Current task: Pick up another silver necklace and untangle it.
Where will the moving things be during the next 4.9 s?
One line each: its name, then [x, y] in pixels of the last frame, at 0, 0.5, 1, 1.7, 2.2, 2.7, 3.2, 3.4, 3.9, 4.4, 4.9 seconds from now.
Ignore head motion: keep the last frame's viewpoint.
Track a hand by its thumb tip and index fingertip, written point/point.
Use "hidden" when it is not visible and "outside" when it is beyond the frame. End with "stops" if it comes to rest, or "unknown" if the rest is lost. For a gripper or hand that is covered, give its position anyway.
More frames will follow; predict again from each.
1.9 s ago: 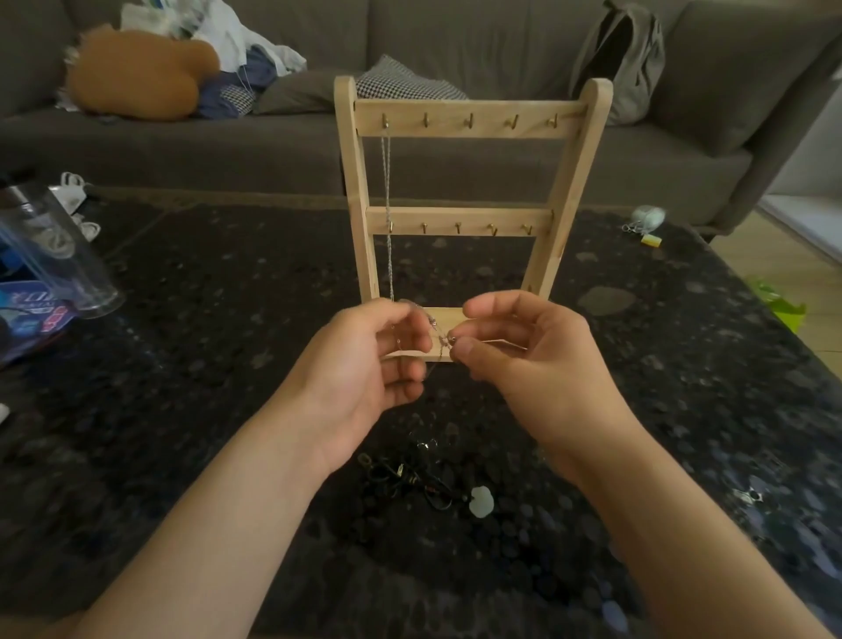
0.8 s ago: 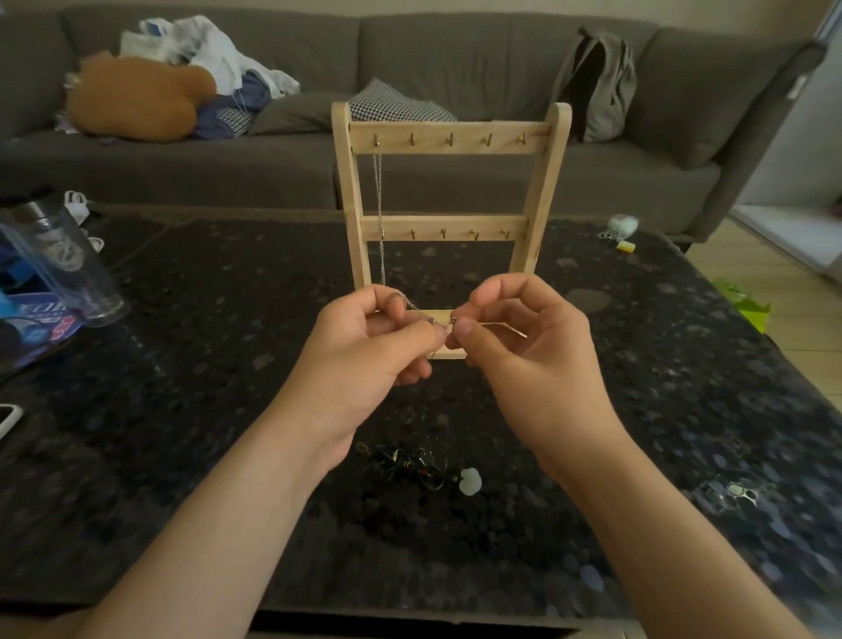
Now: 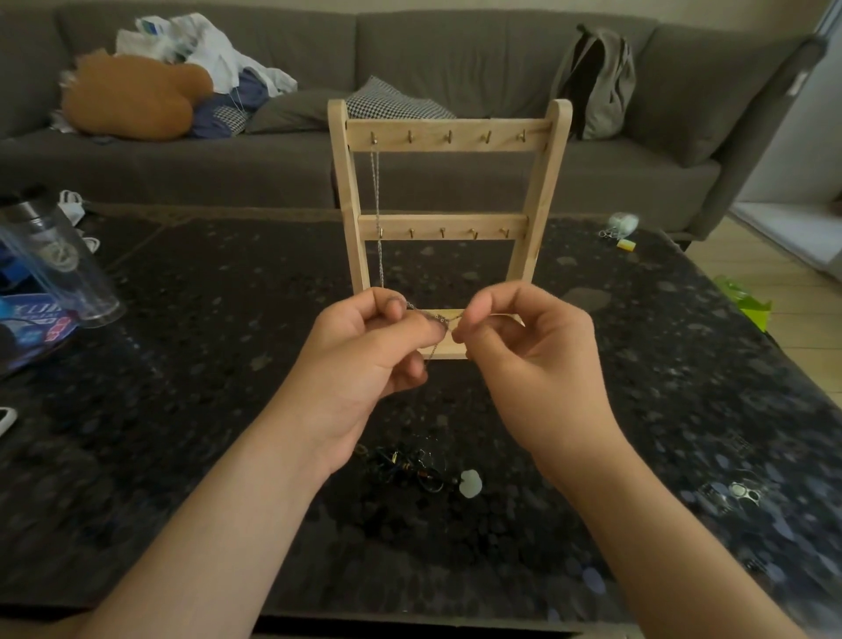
thin silver chain necklace: [442, 320] [446, 331] [443, 340] [444, 351] [447, 358] [453, 359] [457, 368] [456, 362] [449, 345] [454, 344] [446, 340]
left hand: [442, 332]/[404, 323] [439, 337]/[406, 327] [444, 355]/[421, 342] [436, 328]/[428, 310] [446, 363]/[454, 365] [446, 363]/[455, 363] [451, 345]/[459, 355] [449, 356]/[452, 358] [447, 343]/[450, 343] [447, 344]/[452, 340] [417, 318]/[429, 320]
right hand: [469, 326]/[464, 324] [462, 347]/[457, 337] [459, 348]/[458, 358] [463, 349]/[450, 371] [454, 363]/[455, 373] [476, 350]/[463, 368] [469, 363]/[458, 377] [469, 356]/[457, 363] [461, 348]/[451, 344] [466, 339]/[456, 343] [477, 337]/[469, 335]

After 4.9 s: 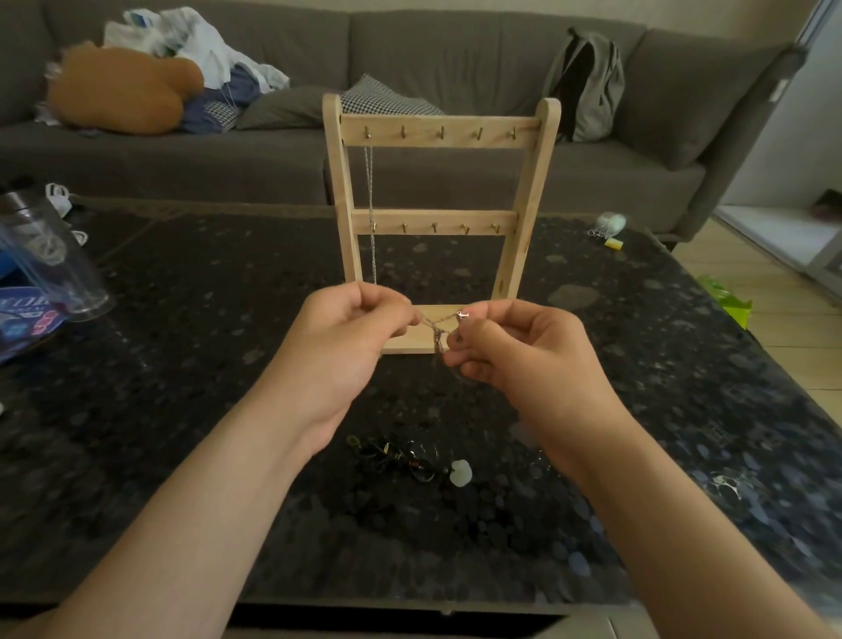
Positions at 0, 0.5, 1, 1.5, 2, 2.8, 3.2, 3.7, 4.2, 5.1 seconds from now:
thin silver chain necklace: [438, 331] [442, 333] [437, 325] [438, 322] [440, 336] [433, 335] [440, 328] [447, 332] [447, 348] [441, 361]
left hand: [409, 309]/[421, 312] [417, 314]/[416, 289] [436, 332]/[414, 294] [432, 329]/[408, 299] [432, 340]/[409, 310] [435, 344]/[413, 304] [439, 332]/[444, 311] [443, 324]/[450, 320] [444, 328]/[449, 344] [401, 303]/[413, 305]
right hand: [468, 328]/[460, 326] [469, 322]/[453, 324] [468, 319]/[455, 321] [466, 310]/[456, 313] [459, 344]/[446, 342] [446, 341]/[443, 344] [447, 335]/[441, 339] [450, 334]/[450, 334] [478, 326]/[481, 346] [453, 365]/[452, 378]

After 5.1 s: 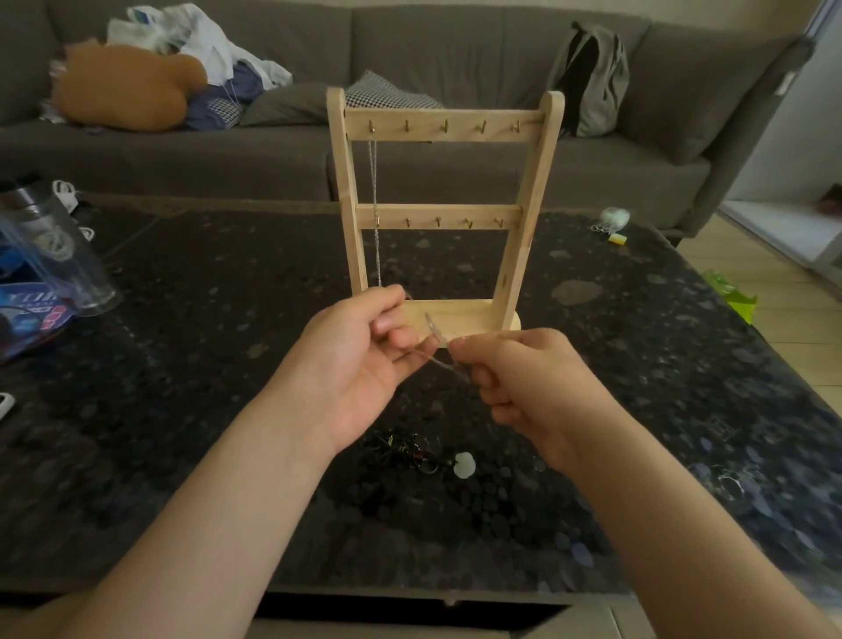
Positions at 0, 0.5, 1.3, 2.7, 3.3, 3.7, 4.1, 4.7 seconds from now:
thin silver chain necklace: [445, 354] [441, 327] [434, 340] [446, 334] [444, 335] [429, 334] [430, 332] [438, 339]
left hand: [406, 297]/[417, 299] [407, 333]/[404, 304] [424, 308]/[418, 338] [424, 362]/[452, 362] [429, 315]/[443, 319] [421, 313]/[419, 314] [391, 316]/[401, 319] [408, 334]/[409, 288]
right hand: [457, 358]/[456, 371] [485, 311]/[462, 303] [457, 314]/[480, 321] [483, 321]/[482, 346] [462, 304]/[432, 326] [448, 307]/[416, 334] [459, 298]/[437, 338] [477, 303]/[465, 268]

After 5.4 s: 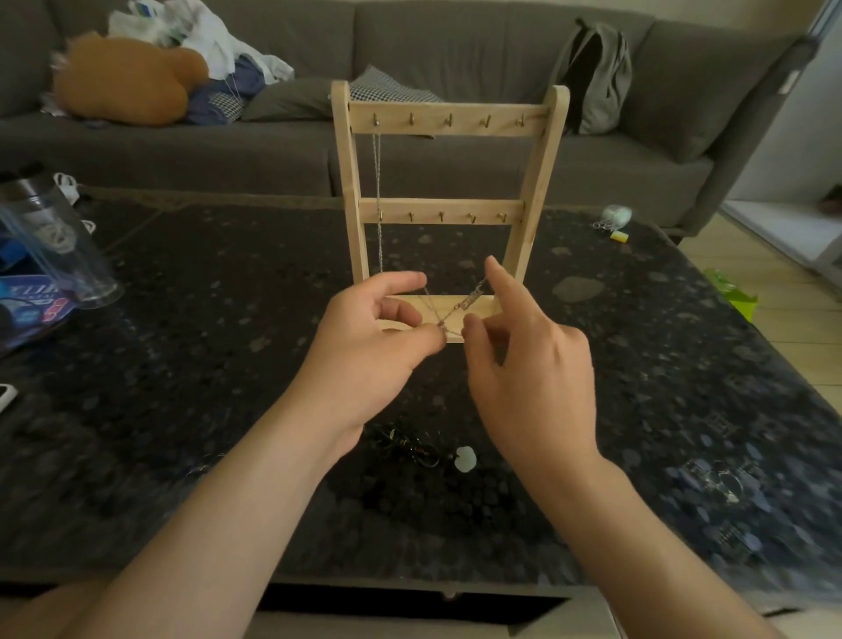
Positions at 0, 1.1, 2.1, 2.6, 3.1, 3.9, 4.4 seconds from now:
thin silver chain necklace: [443, 323] [458, 334] [435, 343] [438, 332] [461, 329] [464, 380] [456, 356]
left hand: [443, 331]/[431, 264] [412, 273]/[413, 295] [416, 270]/[459, 302] [403, 272]/[447, 340] [433, 305]/[452, 338] [453, 348]/[473, 343] [452, 346]/[455, 342]
right hand: [472, 316]/[495, 251] [473, 330]/[495, 299] [456, 323]/[443, 331] [474, 329]/[464, 340] [514, 321]/[504, 333] [513, 306]/[502, 319] [519, 299]/[490, 319]

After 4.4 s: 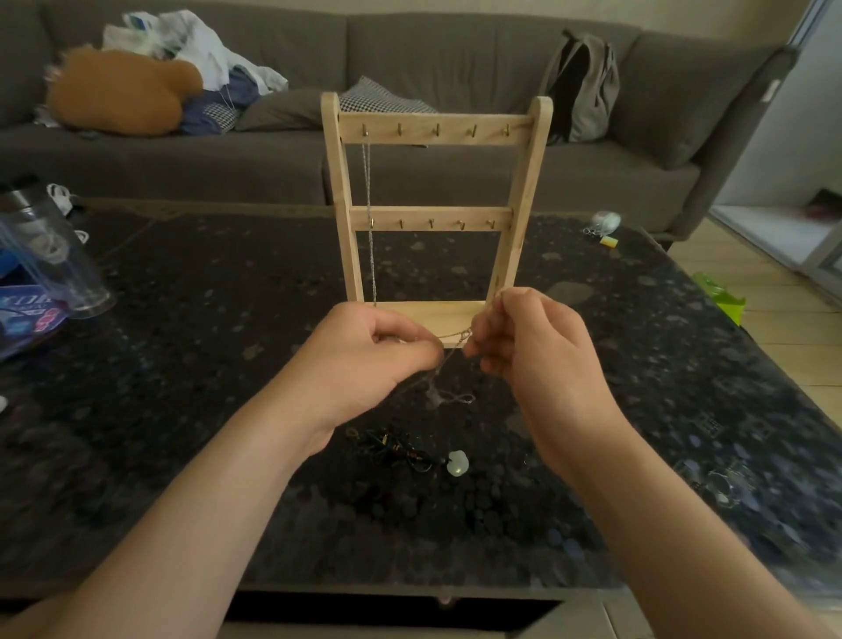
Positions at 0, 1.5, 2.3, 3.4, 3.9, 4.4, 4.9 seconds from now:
thin silver chain necklace: [446, 360] [437, 352] [442, 369] [451, 341] [452, 340] [456, 343] [454, 336]
left hand: [442, 350]/[445, 346] [424, 350]/[450, 318] [434, 370]/[441, 365] [452, 336]/[456, 330] [454, 338]/[451, 338] [452, 331]/[449, 343] [453, 317]/[463, 340]
right hand: [507, 303]/[479, 323] [455, 349]/[493, 323] [457, 368]/[478, 334] [454, 350]/[479, 330] [458, 348]/[485, 324] [470, 354]/[498, 324] [467, 338]/[486, 324]

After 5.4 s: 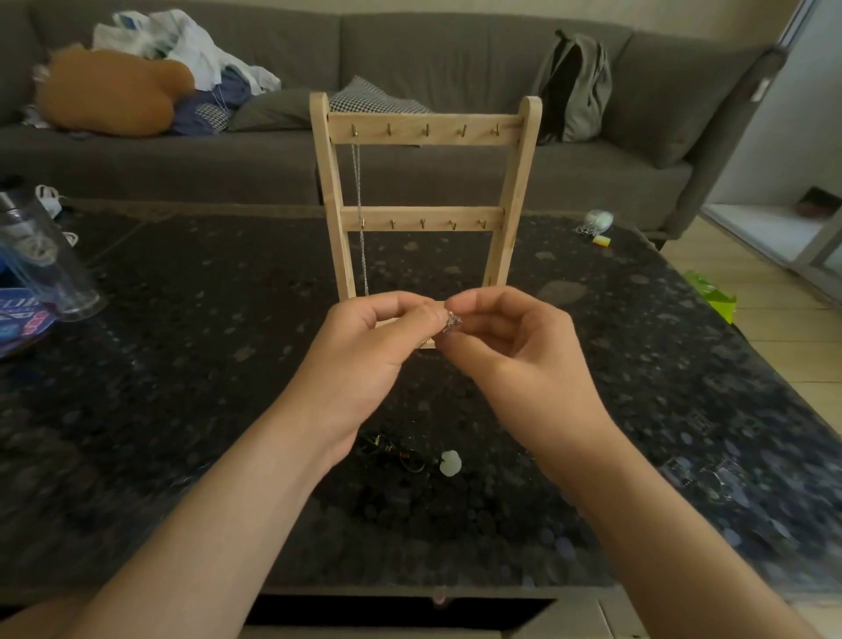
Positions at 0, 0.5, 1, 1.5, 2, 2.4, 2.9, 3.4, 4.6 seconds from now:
thin silver chain necklace: [450, 321] [441, 320] [446, 332] [448, 333] [447, 331] [456, 329] [455, 342] [442, 341] [447, 326]
left hand: [439, 310]/[460, 322] [425, 306]/[443, 317] [418, 343]/[431, 359] [454, 334]/[475, 358] [429, 329]/[458, 342] [420, 303]/[437, 336] [403, 294]/[405, 323] [424, 306]/[444, 336] [437, 316]/[452, 327]
right hand: [448, 337]/[445, 314] [449, 331]/[454, 312] [470, 310]/[460, 309] [471, 294]/[458, 337] [487, 295]/[465, 303] [492, 296]/[480, 296] [487, 299]/[481, 324] [450, 331]/[443, 320] [455, 332]/[456, 337]

